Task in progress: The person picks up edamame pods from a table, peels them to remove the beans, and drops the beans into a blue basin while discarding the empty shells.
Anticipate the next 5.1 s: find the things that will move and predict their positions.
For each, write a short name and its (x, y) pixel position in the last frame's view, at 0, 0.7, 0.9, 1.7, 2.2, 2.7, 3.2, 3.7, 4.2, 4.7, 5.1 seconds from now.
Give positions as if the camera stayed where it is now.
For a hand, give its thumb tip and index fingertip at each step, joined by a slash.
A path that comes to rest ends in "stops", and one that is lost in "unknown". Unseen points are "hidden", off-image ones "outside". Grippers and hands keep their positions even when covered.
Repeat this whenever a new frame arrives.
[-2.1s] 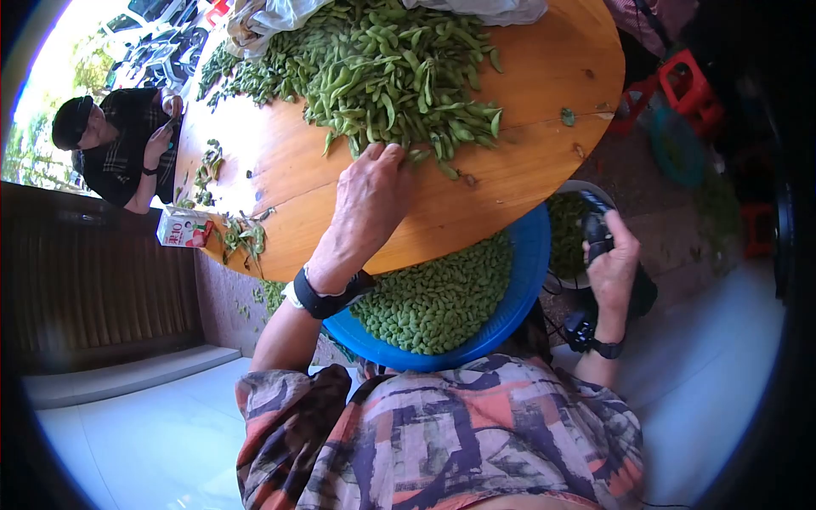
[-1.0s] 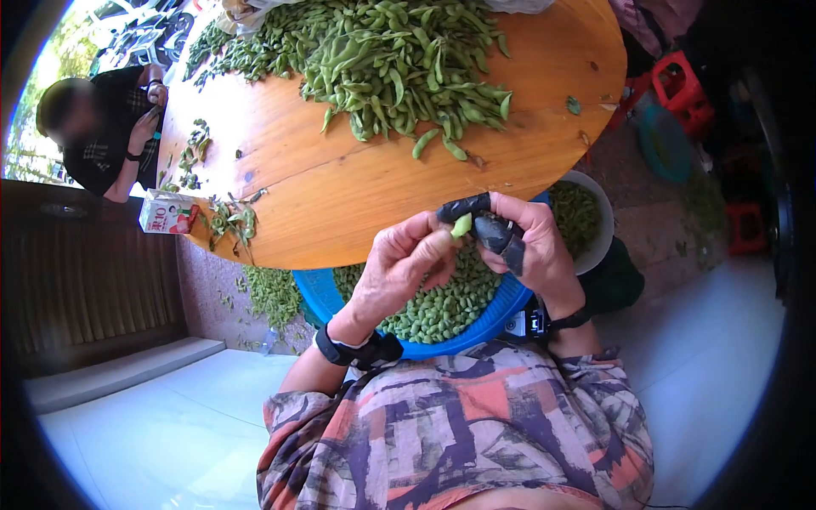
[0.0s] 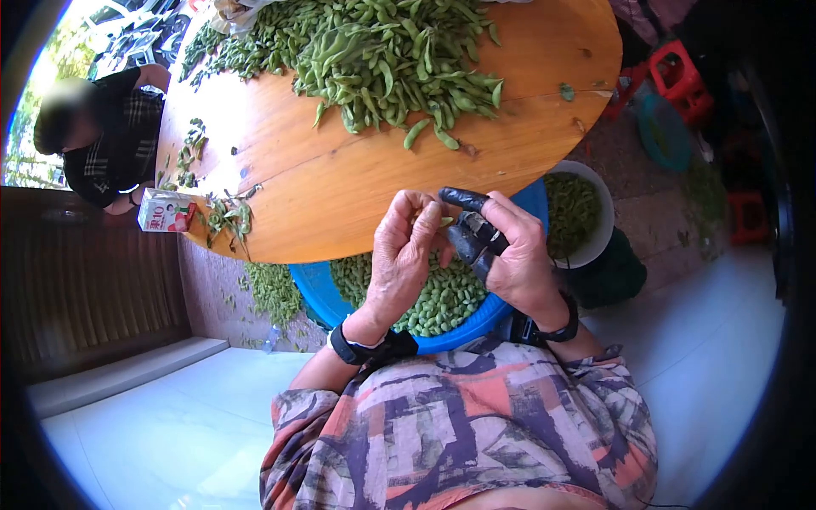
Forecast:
green edamame pod: (445, 222) (451, 223) (456, 225) (457, 231) (448, 242) (428, 236) (445, 236) hidden hidden hidden hidden
green edamame pod: (414, 131) (414, 131) (414, 131) (414, 131) (414, 131) (414, 131) (414, 131) (415, 131) (429, 180) (438, 199) (461, 223)
left hand: (437, 208)/(440, 210) (438, 221)/(447, 228) (447, 227)/(455, 231) (441, 228)/(451, 241) (456, 249)/(447, 249) (431, 234)/(436, 231) (436, 245)/(452, 225) (401, 146)/(407, 127) (418, 188)/(426, 193) (424, 207)/(426, 206) (437, 221)/(452, 231)
right hand: (465, 231)/(456, 196) (476, 242)/(456, 217) (475, 242)/(455, 212) (476, 251)/(461, 229) (473, 254)/(458, 230) (455, 259)/(447, 241) (466, 245)/(459, 229) (618, 232)/(610, 202) (480, 207)/(452, 190) (460, 216)/(440, 214) (486, 225)/(464, 221)

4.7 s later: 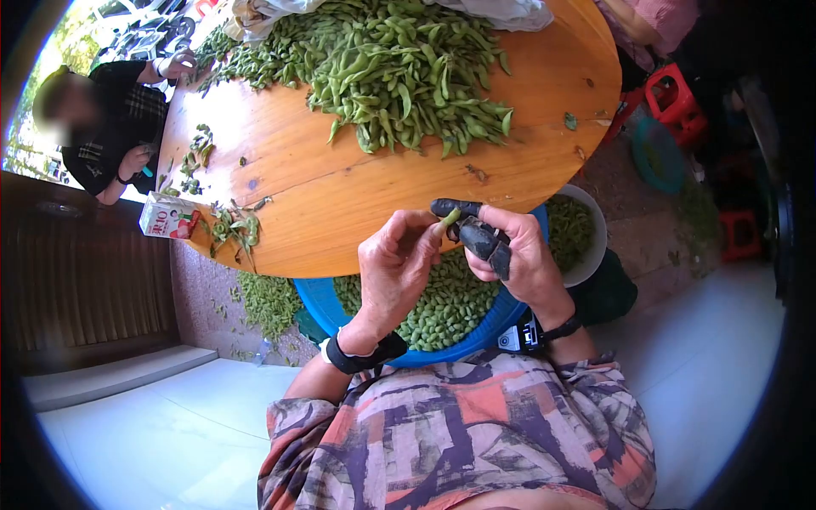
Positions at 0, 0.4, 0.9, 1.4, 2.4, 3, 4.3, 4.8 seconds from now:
green edamame pod: (449, 219) (475, 244) (468, 247) (444, 240) (451, 251) hidden hidden hidden
green edamame pod: (459, 164) (459, 164) (459, 164) (459, 164) (459, 164) (459, 164) (465, 221) (468, 223)
left hand: (438, 227)/(439, 226) (452, 240)/(465, 251) (459, 252)/(468, 233) (445, 245)/(458, 219) (448, 253)/(466, 239) (452, 257)/(468, 243) (458, 224)/(444, 212) (460, 224)/(446, 200)
right hand: (473, 237)/(455, 235) (497, 245)/(477, 242) (502, 276)/(489, 255) (461, 285)/(460, 256) (476, 264)/(463, 240) (615, 263)/(609, 241) (488, 234)/(469, 207) (494, 210)/(468, 224)

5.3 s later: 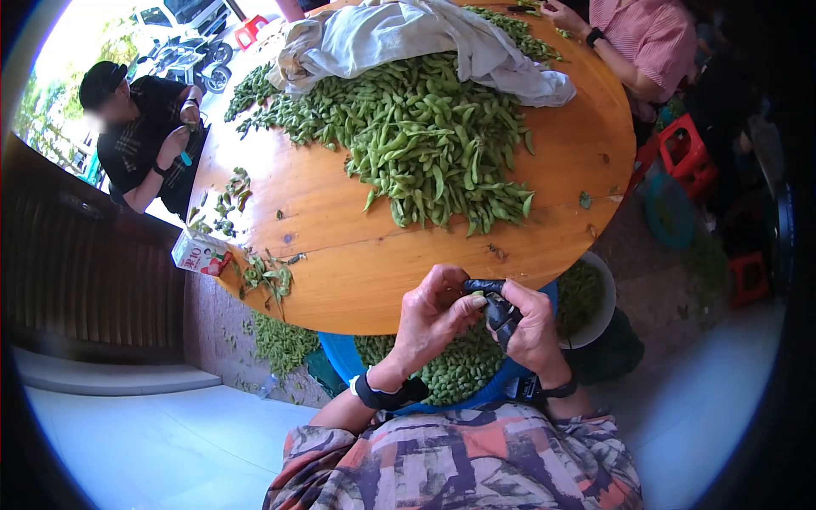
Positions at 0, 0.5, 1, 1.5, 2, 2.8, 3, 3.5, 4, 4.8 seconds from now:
green edamame pod: (478, 296) (474, 291) (462, 285) (470, 290) (474, 287) hidden hidden hidden hidden hidden
small green edamame pod: hidden hidden hidden hidden hidden hidden hidden (463, 251) (481, 279) (490, 264)
left hand: (477, 300)/(468, 279) (468, 290)/(468, 270) (459, 284)/(472, 263) (463, 292)/(474, 270) (471, 288)/(480, 263) (466, 245)/(468, 236) (467, 231)/(458, 226) (449, 254)/(453, 243) (471, 284)/(473, 285) (449, 254)/(456, 259)
right hand: (492, 309)/(484, 300) (494, 312)/(492, 291) (477, 319)/(476, 292) (495, 317)/(491, 292) (492, 299)/(485, 292) (624, 313)/(618, 294) (615, 313)/(611, 296) (544, 297)/(533, 273) (503, 289)/(482, 281) (506, 280)/(495, 258)

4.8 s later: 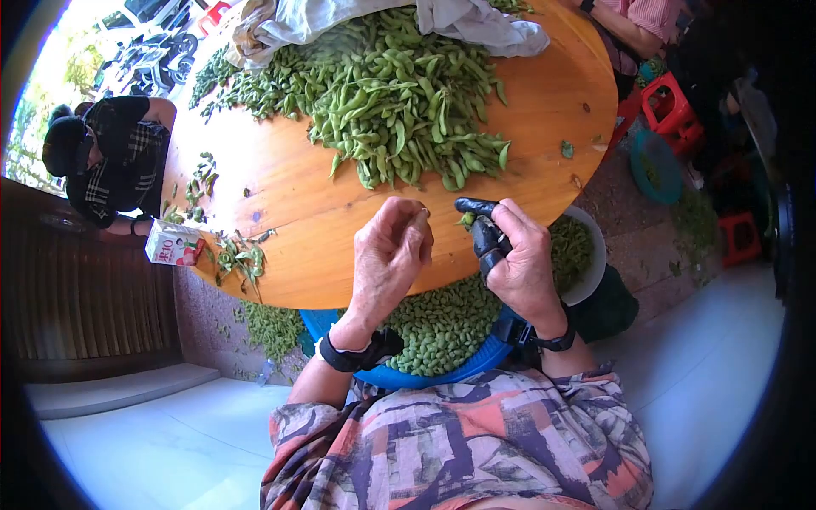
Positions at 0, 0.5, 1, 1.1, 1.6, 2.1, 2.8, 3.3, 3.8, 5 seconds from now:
small green edamame pod: (467, 221) (462, 235) (500, 215) (549, 213) hidden hidden hidden hidden hidden hidden
green edamame pod: hidden hidden hidden hidden hidden hidden (441, 216) (449, 233) (458, 251) (441, 273)
left hand: (420, 212)/(428, 218) (454, 236)/(455, 255) (440, 232)/(467, 219) (426, 224)/(465, 220) (401, 187)/(407, 176) (425, 178)/(414, 169) (435, 237)/(433, 228) (443, 252)/(435, 248) (466, 262)/(456, 236) (425, 224)/(437, 208)
right hand: (486, 237)/(471, 214) (475, 245)/(462, 235) (518, 227)/(506, 218) (566, 224)/(555, 219) (625, 251)/(624, 217) (601, 250)/(595, 215) (472, 233)/(450, 209) (472, 238)/(452, 241) (478, 266)/(467, 254) (475, 234)/(471, 212)

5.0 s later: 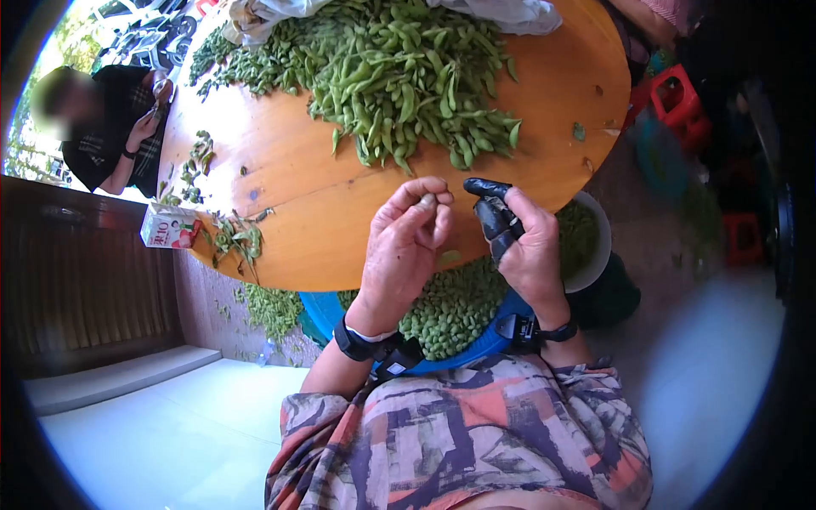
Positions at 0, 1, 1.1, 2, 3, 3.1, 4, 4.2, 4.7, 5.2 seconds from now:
green edamame pod: (447, 256) (468, 298) (469, 301) (465, 272) (462, 262) (464, 263) hidden hidden hidden hidden
pointed green edamame pod: (435, 202) (435, 202) (435, 202) (435, 202) (435, 202) (435, 202) (459, 215) (474, 233) (478, 261) (463, 259)
left hand: (431, 204)/(445, 187) (436, 297)/(435, 288) (454, 304)/(455, 303) (443, 291)/(448, 284) (472, 284)/(470, 289) (474, 286)/(468, 293) (451, 236)/(447, 222) (467, 250)/(461, 245) (464, 269)/(453, 243) (459, 268)/(465, 233)
right hand: (484, 215)/(480, 192) (541, 252)/(536, 232) (533, 262)/(527, 240) (471, 280)/(464, 242) (491, 278)/(484, 245) (481, 275)/(478, 241) (539, 254)/(527, 253) (498, 255)/(472, 244) (500, 260)/(475, 262) (482, 280)/(474, 264)

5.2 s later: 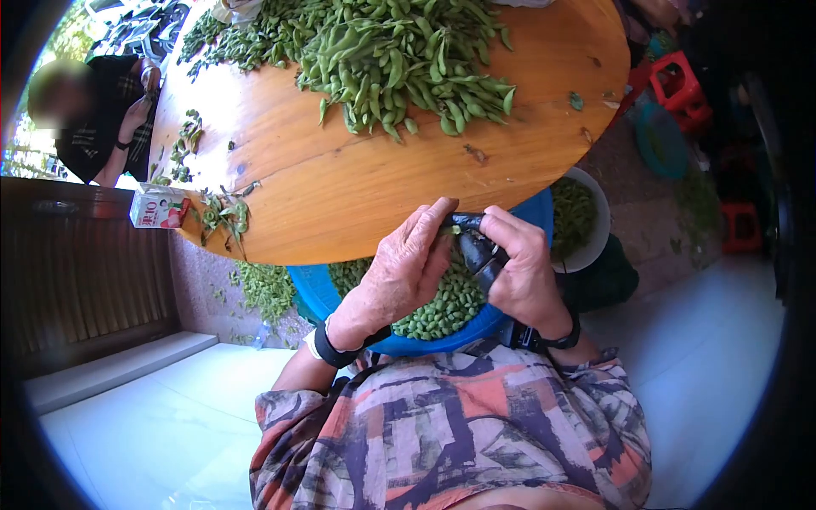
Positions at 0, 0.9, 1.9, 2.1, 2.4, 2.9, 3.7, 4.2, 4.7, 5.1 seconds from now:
short green edamame pod: (411, 126) (437, 139) (441, 232) (446, 237) (432, 266) hidden hidden hidden hidden hidden
green edamame pod: hidden hidden hidden hidden hidden hidden (406, 142) (441, 193) (452, 226) (448, 222)
left hand: (450, 238)/(455, 200) (426, 144)/(445, 134) (436, 227)/(425, 202) (438, 232)/(430, 206) (424, 259)/(412, 228) (416, 255)/(433, 219) (402, 153)/(399, 147) (432, 212)/(426, 209) (456, 230)/(450, 203) (442, 234)/(449, 206)
right hand: (475, 250)/(465, 232) (574, 219)/(569, 193) (474, 251)/(461, 228) (473, 248)/(459, 227) (456, 270)/(438, 251) (478, 253)/(475, 239) (512, 201)/(491, 171) (475, 188)/(441, 197) (491, 246)/(466, 221) (487, 250)/(470, 225)

